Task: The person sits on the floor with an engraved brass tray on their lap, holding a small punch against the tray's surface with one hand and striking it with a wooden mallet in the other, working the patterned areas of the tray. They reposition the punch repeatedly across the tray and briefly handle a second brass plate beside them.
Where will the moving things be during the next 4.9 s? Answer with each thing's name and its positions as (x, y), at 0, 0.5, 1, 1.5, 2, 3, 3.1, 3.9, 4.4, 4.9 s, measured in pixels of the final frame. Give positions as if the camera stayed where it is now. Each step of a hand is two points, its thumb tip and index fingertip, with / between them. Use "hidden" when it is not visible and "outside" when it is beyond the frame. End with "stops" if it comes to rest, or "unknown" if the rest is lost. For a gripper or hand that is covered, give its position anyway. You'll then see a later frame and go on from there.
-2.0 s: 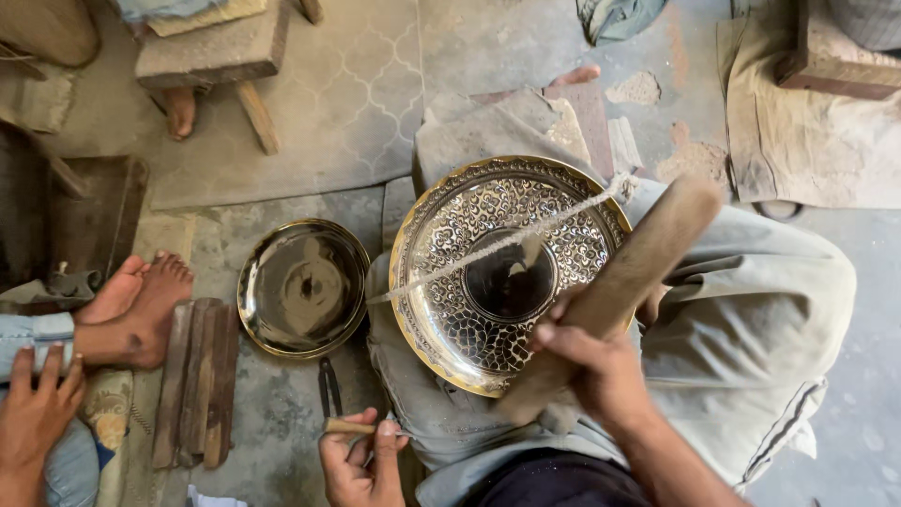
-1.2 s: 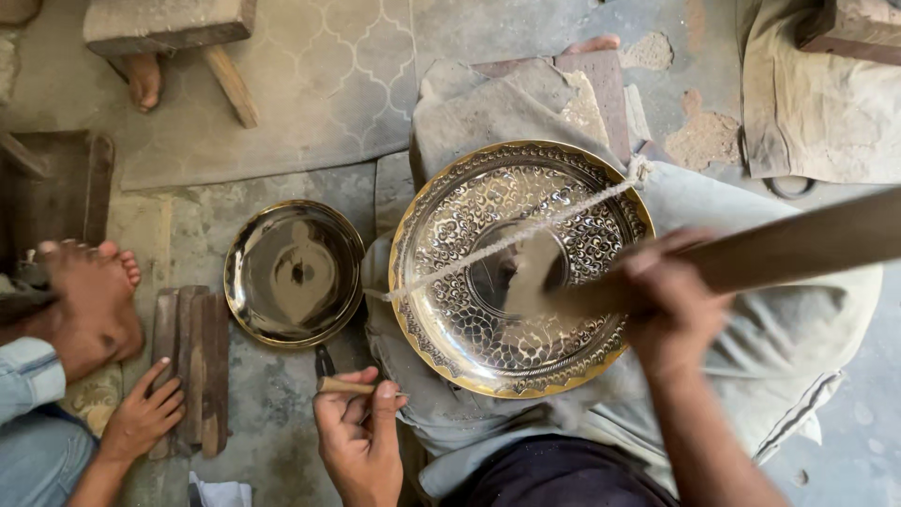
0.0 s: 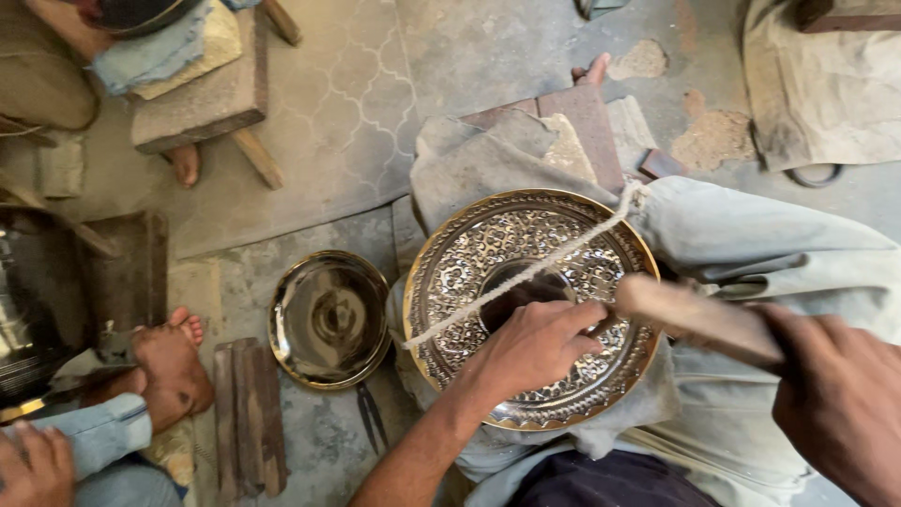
wooden mallet stick: (732, 331) (730, 326) (774, 331) (759, 359) (734, 346) (712, 336) (793, 323) (766, 348) (701, 359) (798, 365)
small engraving punch: (602, 321) (598, 318) (613, 320) (617, 320) (611, 327) (608, 321) (607, 320) (610, 322) (604, 330) (523, 341)
left hand: (601, 345)/(601, 318) (596, 342)/(603, 313) (604, 340)/(612, 308) (604, 341)/(617, 310) (596, 350)/(607, 319) (591, 341)/(601, 313) (590, 339)/(602, 313) (592, 338)/(607, 313) (587, 342)/(598, 321) (544, 357)/(538, 330)
right hand: (781, 375)/(782, 315) (758, 365)/(767, 311) (778, 391)/(784, 329) (781, 396)/(786, 338) (789, 392)/(782, 335) (756, 381)/(759, 326) (766, 385)/(760, 324) (732, 384)/(734, 342) (740, 390)/(732, 331) (779, 401)/(801, 358)

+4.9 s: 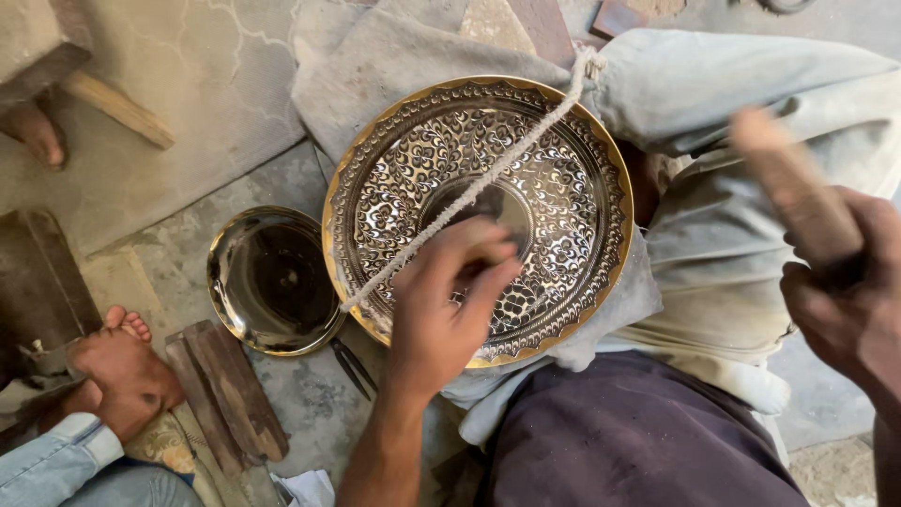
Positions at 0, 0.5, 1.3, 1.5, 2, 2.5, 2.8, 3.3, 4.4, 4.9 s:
wooden mallet stick: (809, 211) (797, 244) (662, 179) (655, 204) (643, 207) (620, 254) (609, 271) (618, 265) (595, 212) (571, 240)
small engraving punch: (479, 256) (419, 333) (486, 267) (485, 265) (487, 264) (489, 264) (489, 268) (492, 264) (463, 268) (461, 270)
left hand: (507, 270)/(495, 239) (449, 344)/(430, 317) (491, 296)/(478, 264) (491, 293)/(478, 259) (491, 290)/(481, 258) (491, 290)/(481, 257) (493, 291)/(485, 257) (492, 294)/(485, 261) (476, 287)/(462, 260) (474, 282)/(461, 253)
right hand: (786, 258)/(813, 202) (749, 287)/(800, 258) (645, 270)/(644, 188) (655, 275)/(657, 189) (669, 286)/(643, 212) (660, 295)/(654, 223) (666, 305)/(644, 232) (677, 313)/(648, 248) (631, 244)/(603, 179) (659, 243)/(613, 185)

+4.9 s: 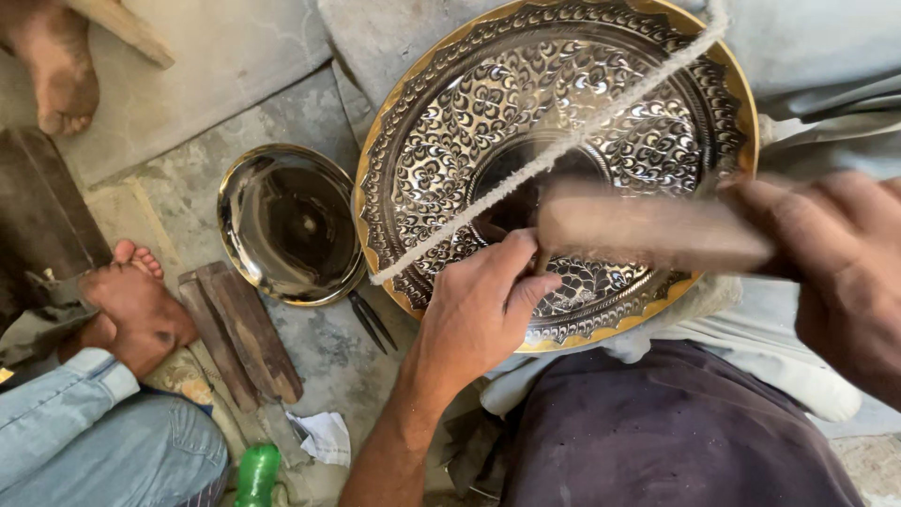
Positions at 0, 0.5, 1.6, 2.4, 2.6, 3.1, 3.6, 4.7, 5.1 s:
wooden mallet stick: (683, 232) (729, 212) (703, 203) (661, 230) (655, 223) (665, 232) (778, 190) (685, 218) (696, 202)
small engraving punch: (541, 261) (545, 251) (513, 266) (514, 269) (510, 259) (499, 289) (549, 266) (550, 272) (547, 261)
left hand: (555, 277)/(542, 239) (555, 274)/(546, 230) (541, 282)/(518, 259) (536, 278)/(513, 242) (537, 276)/(511, 257) (538, 281)/(512, 264) (581, 285)/(553, 250) (574, 277)/(552, 264) (572, 277)/(551, 252)
right hand: (810, 248)/(768, 168) (778, 262)/(774, 176) (782, 250)/(767, 154) (755, 250)/(722, 157) (746, 243)/(725, 152) (766, 241)/(729, 157) (898, 214)/(829, 107) (813, 219)/(743, 140) (811, 222)/(741, 136)

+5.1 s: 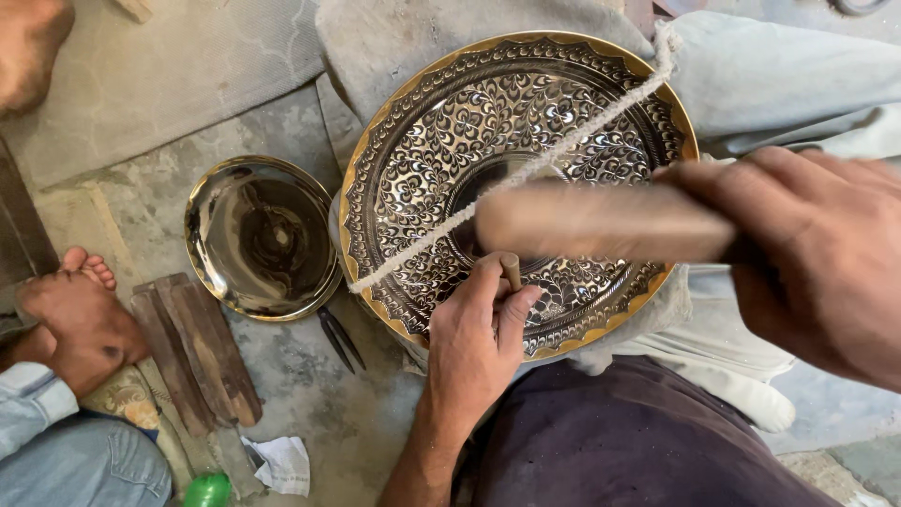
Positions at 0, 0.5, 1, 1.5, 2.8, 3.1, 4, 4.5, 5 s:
wooden mallet stick: (641, 223) (707, 211) (744, 172) (661, 250) (697, 225) (740, 149) (761, 165) (671, 237) (667, 225)
small engraving punch: (511, 273) (540, 271) (537, 268) (535, 272) (540, 269) (510, 266) (528, 265) stops
left hand: (534, 288)/(515, 264) (551, 297)/(538, 257) (547, 296)/(536, 255) (548, 297)/(534, 256) (543, 297)/(536, 258) (530, 289)/(510, 251) (536, 293)/(526, 252) stops
right hand: (733, 242)/(676, 167) (765, 280)/(750, 173) (766, 270)/(719, 187) (742, 280)/(712, 198) (755, 291)/(701, 222) (742, 252)/(686, 188) (745, 271)/(723, 212) (741, 267)/(708, 205) (739, 278)/(705, 191)

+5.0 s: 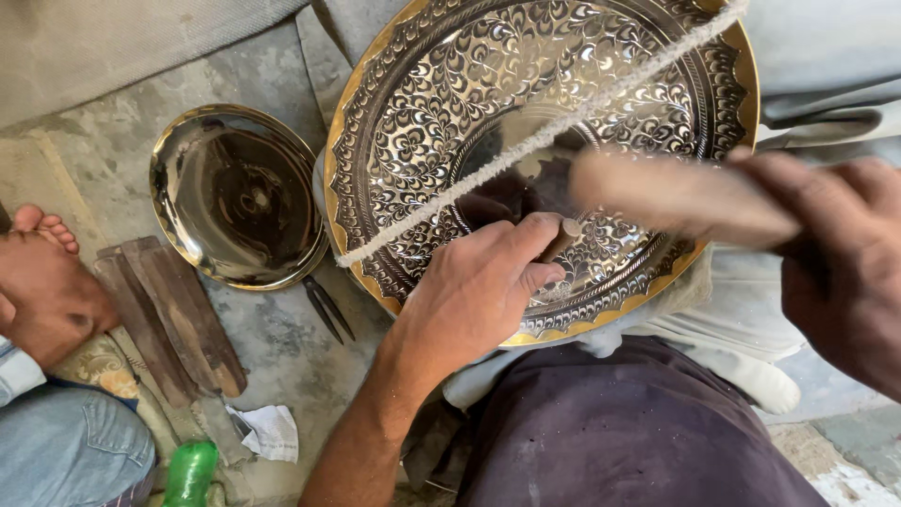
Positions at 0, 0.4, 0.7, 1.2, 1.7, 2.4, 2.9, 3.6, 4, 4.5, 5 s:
wooden mallet stick: (711, 200) (765, 200) (710, 226) (846, 132) (750, 241) (783, 258) (718, 281) (803, 357) outside (766, 265) (514, 82)
small engraving punch: (560, 241) (562, 240) (561, 246) (567, 248) (582, 245) (582, 247) (582, 250) (576, 251) (349, 338) outside outside
left hand: (562, 275)/(557, 225) (561, 272)/(558, 227) (563, 273)/(558, 233) (565, 278)/(562, 231) (566, 274)/(573, 235) (565, 276)/(572, 236) (562, 279)/(581, 233) (565, 280)/(575, 232) (393, 337)/(370, 324) outside/(258, 499) outside
right hand: (790, 263)/(766, 161) (805, 255)/(778, 167) (823, 269)/(779, 184) (787, 265)/(789, 202) (799, 296)/(769, 222) (763, 336)/(751, 257) (766, 357)/(770, 273) (791, 307)/(814, 276) (870, 273)/outside (882, 223)/outside (811, 196)/(846, 108)

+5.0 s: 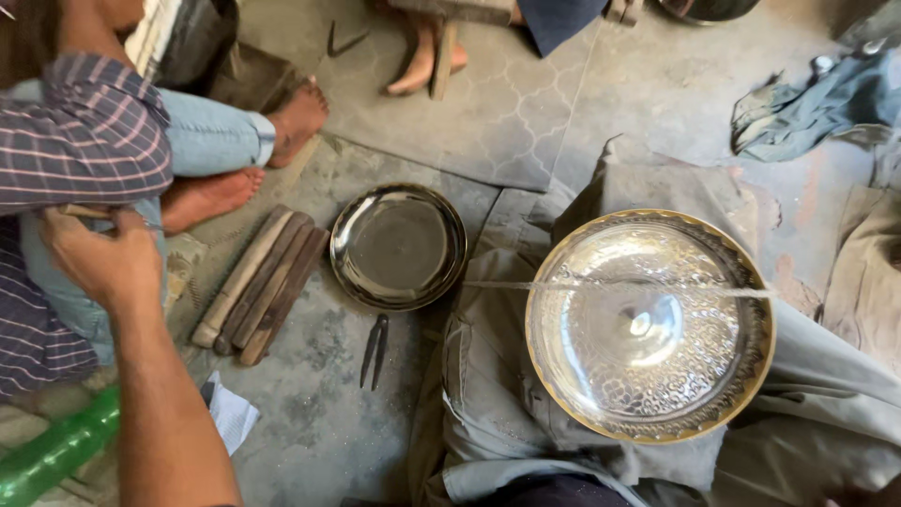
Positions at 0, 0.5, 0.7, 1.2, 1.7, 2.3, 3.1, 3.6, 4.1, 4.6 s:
wooden mallet stick: (662, 261) (597, 121) (461, 107) (396, 146) (371, 161) (382, 149) (384, 154) (429, 127) (628, 263) (889, 442)
small engraving punch: (96, 213) (350, 224) (355, 208) (358, 205) (357, 207) (368, 196) (366, 203) (367, 206) (395, 323) (618, 351)
left hand: (124, 220)/(92, 203) (359, 215)/(349, 216) (366, 204)/(355, 204) (368, 200)/(361, 204) (367, 202)/(360, 208) (376, 200)/(370, 199) (378, 198)/(369, 208) (384, 205)/(367, 204) (409, 320)/(394, 315) (632, 364)/(625, 343)
right hand: (764, 399)/(782, 366) (551, 140)/(543, 109) (480, 114)/(463, 93) (408, 141)/(385, 137) (385, 157)/(362, 148) (397, 145)/(381, 135) (400, 144)/(379, 139) (465, 124)/(442, 106) (843, 412)/(867, 406) (836, 444)/(861, 448)

